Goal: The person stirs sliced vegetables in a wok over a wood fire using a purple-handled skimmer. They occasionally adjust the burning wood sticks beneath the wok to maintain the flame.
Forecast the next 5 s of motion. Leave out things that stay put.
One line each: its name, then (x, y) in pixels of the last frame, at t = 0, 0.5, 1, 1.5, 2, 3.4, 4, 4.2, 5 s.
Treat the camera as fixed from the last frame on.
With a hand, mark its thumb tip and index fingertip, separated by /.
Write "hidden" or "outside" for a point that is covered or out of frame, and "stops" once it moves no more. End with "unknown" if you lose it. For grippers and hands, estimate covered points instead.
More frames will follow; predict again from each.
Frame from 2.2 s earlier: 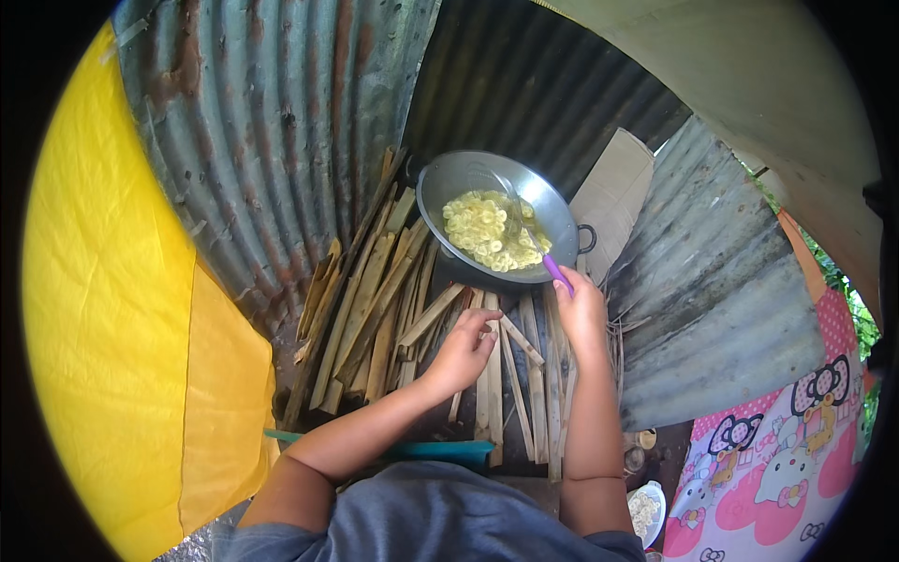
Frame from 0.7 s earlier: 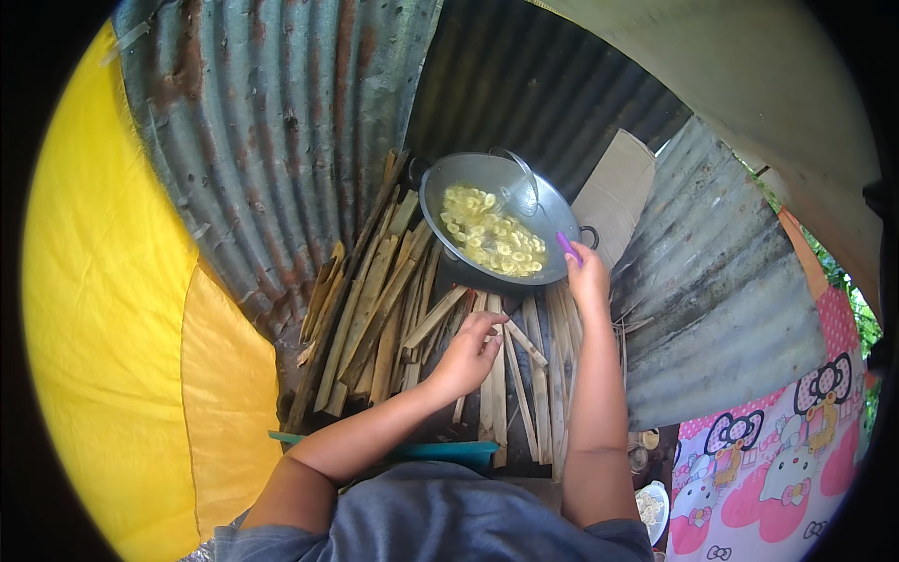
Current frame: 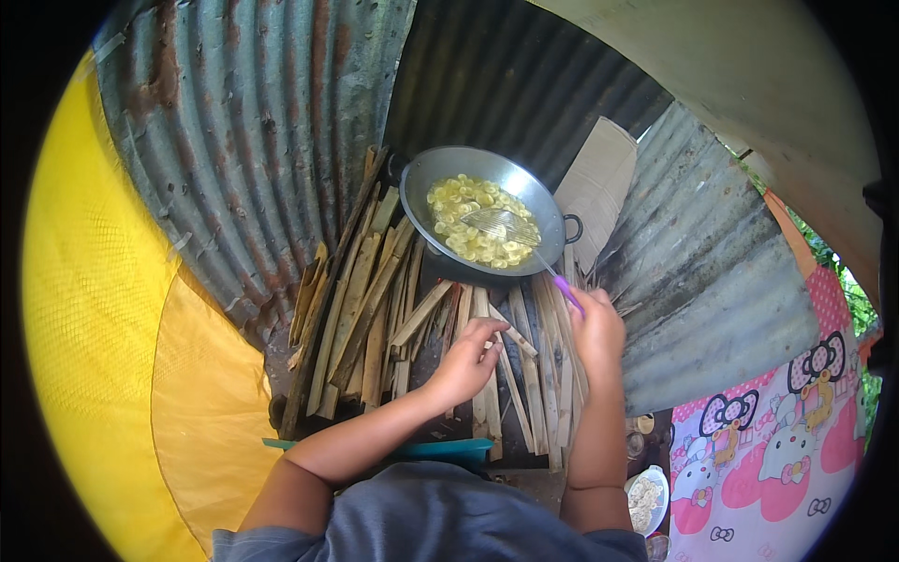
purple-handled wire skimmer: (537, 256) (538, 265) (540, 242) (524, 225) (525, 247) (539, 244) (541, 210) (523, 238) (524, 260)
left hand: (500, 346)/(507, 328) (479, 344)/(487, 325) (468, 347)/(477, 330) (479, 346)/(486, 327) (478, 347)/(484, 326) (473, 354)/(482, 335) (476, 347)/(485, 327) (483, 348)/(492, 329) (519, 349)/(526, 333)
right hand: (574, 308)/(574, 289) (574, 309)/(575, 292) (565, 270)/(570, 262) (550, 256)/(553, 246) (559, 292)/(556, 276) (561, 273)/(565, 265) (564, 252)/(569, 242) (554, 278)/(557, 265) (557, 311)/(556, 293)

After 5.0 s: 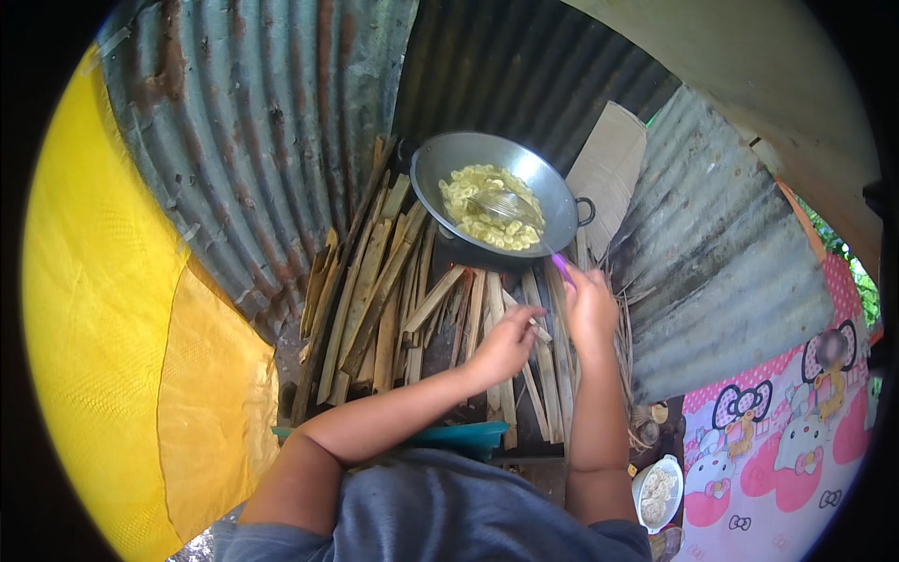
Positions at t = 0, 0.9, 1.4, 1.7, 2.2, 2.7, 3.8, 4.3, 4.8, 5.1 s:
purple-handled wire skimmer: (538, 237) (556, 204) (520, 229) (525, 223) (559, 247) (551, 233) (528, 237) (548, 230) (543, 219) (533, 210)
left hand: (534, 330)/(541, 314) (533, 281)/(535, 268) (522, 278)/(523, 265) (527, 286)/(529, 273) (541, 305)/(543, 287) (541, 308)/(544, 289) (526, 292)/(528, 273) (533, 303)/(538, 285) (516, 293)/(519, 273) (518, 294)/(522, 276)
right hand: (573, 289)/(571, 271) (579, 247)/(583, 237) (558, 273)/(559, 258) (552, 271)/(553, 256) (615, 290)/(613, 275) (603, 280)/(602, 265) (568, 280)/(568, 262) (581, 274)/(582, 259) (573, 249)/(577, 241) (552, 245)/(554, 234)

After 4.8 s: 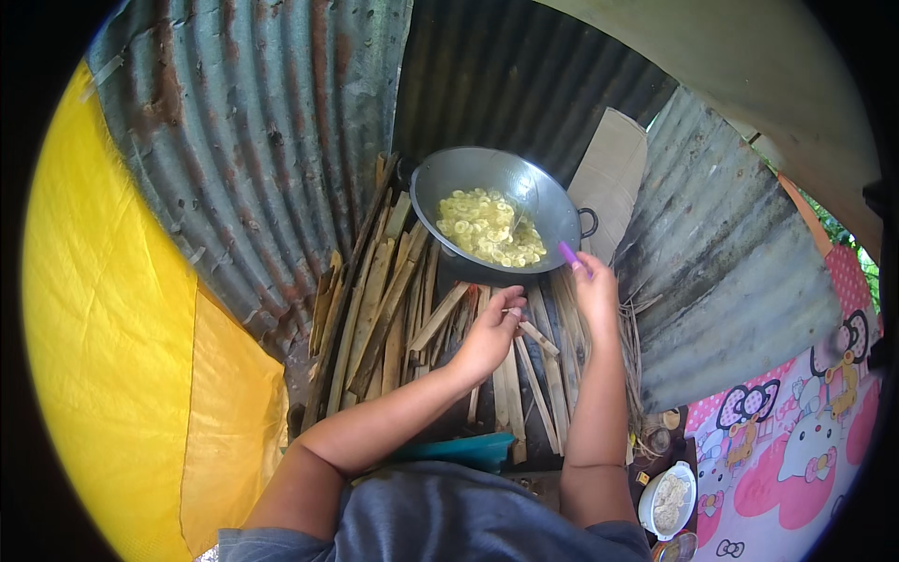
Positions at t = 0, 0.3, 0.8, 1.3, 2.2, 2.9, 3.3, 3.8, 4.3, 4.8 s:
purple-handled wire skimmer: (545, 233) (534, 225) (533, 249) (570, 229) (548, 263) (558, 262) (578, 220) (548, 215) (533, 253) (555, 242)
left hand: (518, 311)/(522, 291) (521, 312)/(525, 293) (525, 329)/(529, 309) (504, 312)/(506, 294) (474, 304)/(476, 283) (446, 293)/(447, 271) (453, 291)/(455, 267) (449, 273)/(451, 255) (503, 290)/(505, 275) (552, 306)/(549, 303)
right hand: (576, 262)/(580, 254) (555, 259)/(557, 248) (565, 299)/(565, 282) (591, 269)/(596, 257) (582, 310)/(583, 291) (590, 306)/(591, 289) (599, 261)/(606, 252) (564, 244)/(569, 238) (560, 303)/(560, 287) (583, 283)/(589, 270)

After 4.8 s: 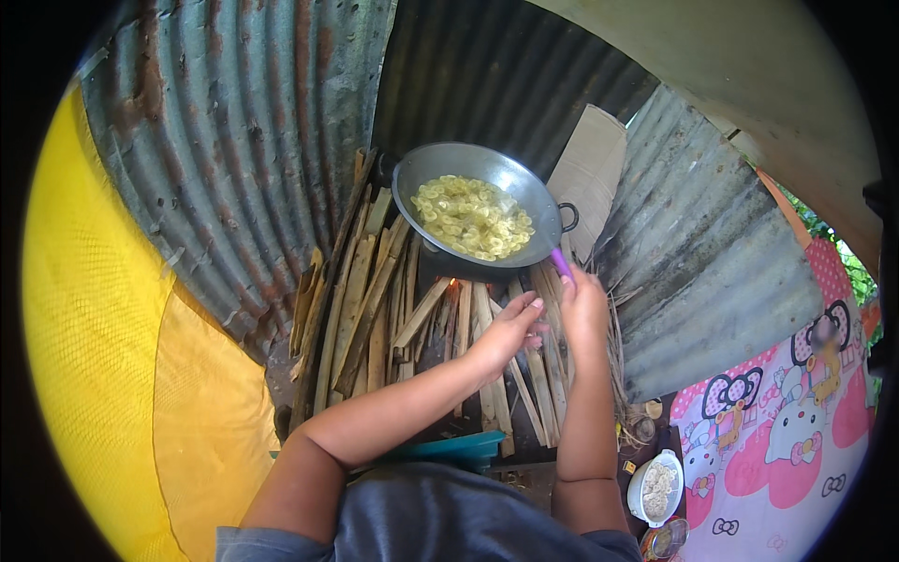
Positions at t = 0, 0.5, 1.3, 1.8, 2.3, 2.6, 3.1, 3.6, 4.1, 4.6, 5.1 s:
purple-handled wire skimmer: (538, 236) (538, 213) (516, 246) (531, 259) (529, 233) (546, 209) (507, 254) (518, 248) (557, 218) (543, 208) (511, 243)
left hand: (538, 300)/(534, 296) (510, 291)/(508, 281) (514, 307)/(513, 295) (532, 321)/(531, 301) (517, 310)/(516, 290) (515, 307)/(513, 285) (515, 310)/(515, 289) (531, 319)/(528, 300) (521, 315)/(517, 295) (515, 303)/(514, 284) (517, 314)/(517, 295)
right hand: (567, 276)/(573, 263) (557, 257)/(563, 250) (556, 303)/(557, 282) (570, 308)/(572, 289) (554, 266)/(557, 258) (564, 242)/(568, 235) (546, 302)/(546, 286) (548, 290)/(553, 273) (576, 264)/(583, 256) (556, 247)/(562, 239) (540, 282)/(546, 271)

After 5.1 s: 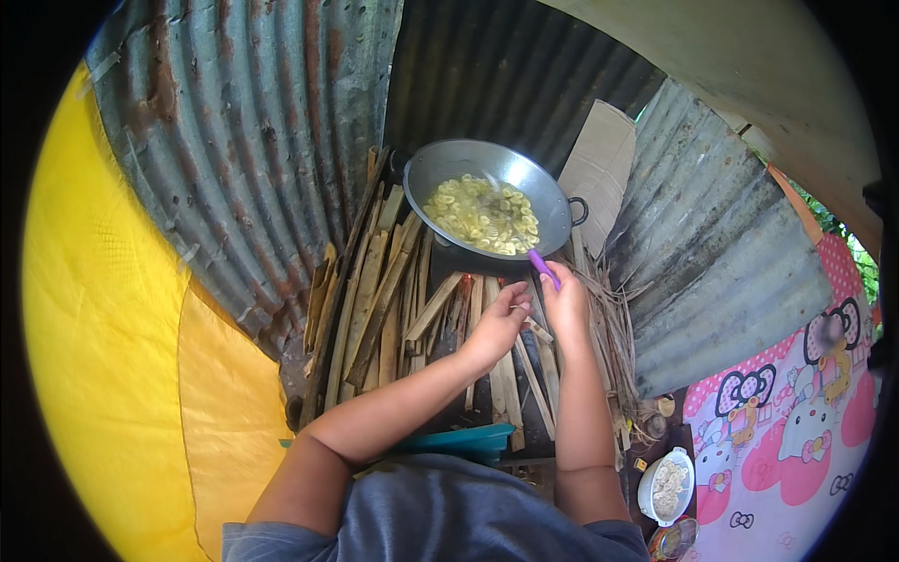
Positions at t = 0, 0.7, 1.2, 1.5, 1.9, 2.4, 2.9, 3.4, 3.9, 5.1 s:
purple-handled wire skimmer: (520, 236) (547, 246) (537, 223) (545, 204) (517, 227) (524, 227) (568, 209) (553, 199) (510, 225) (536, 214)
right hand: (549, 274)/(555, 264) (593, 285)/(596, 269) (561, 258)/(566, 252) (564, 238)/(570, 230) (551, 269)/(554, 256) (550, 268)/(554, 259) (582, 261)/(587, 252) (570, 238)/(575, 230) (548, 265)/(551, 254) (560, 243)/(564, 234)

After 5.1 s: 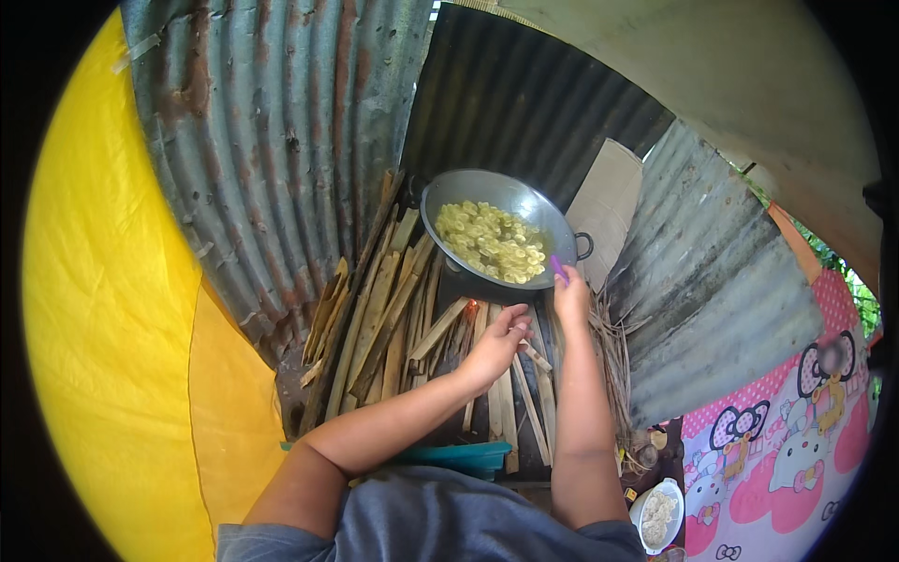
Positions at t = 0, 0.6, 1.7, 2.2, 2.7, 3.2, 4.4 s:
purple-handled wire skimmer: (545, 242) (533, 255) (531, 244) (528, 266) (513, 265) (473, 245) (450, 261)
left hand: (525, 324)/(526, 309) (530, 322)/(532, 307) (514, 315)/(516, 301) (526, 315)/(532, 311) (526, 313)/(524, 304) (474, 291)/(476, 278) (420, 312)/(420, 290)
right hand: (565, 270)/(570, 262) (557, 297)/(561, 286) (561, 291)/(566, 278) (540, 325)/(548, 306) (525, 332)/(531, 311) (537, 351)/(532, 340) (451, 354)/(459, 364)

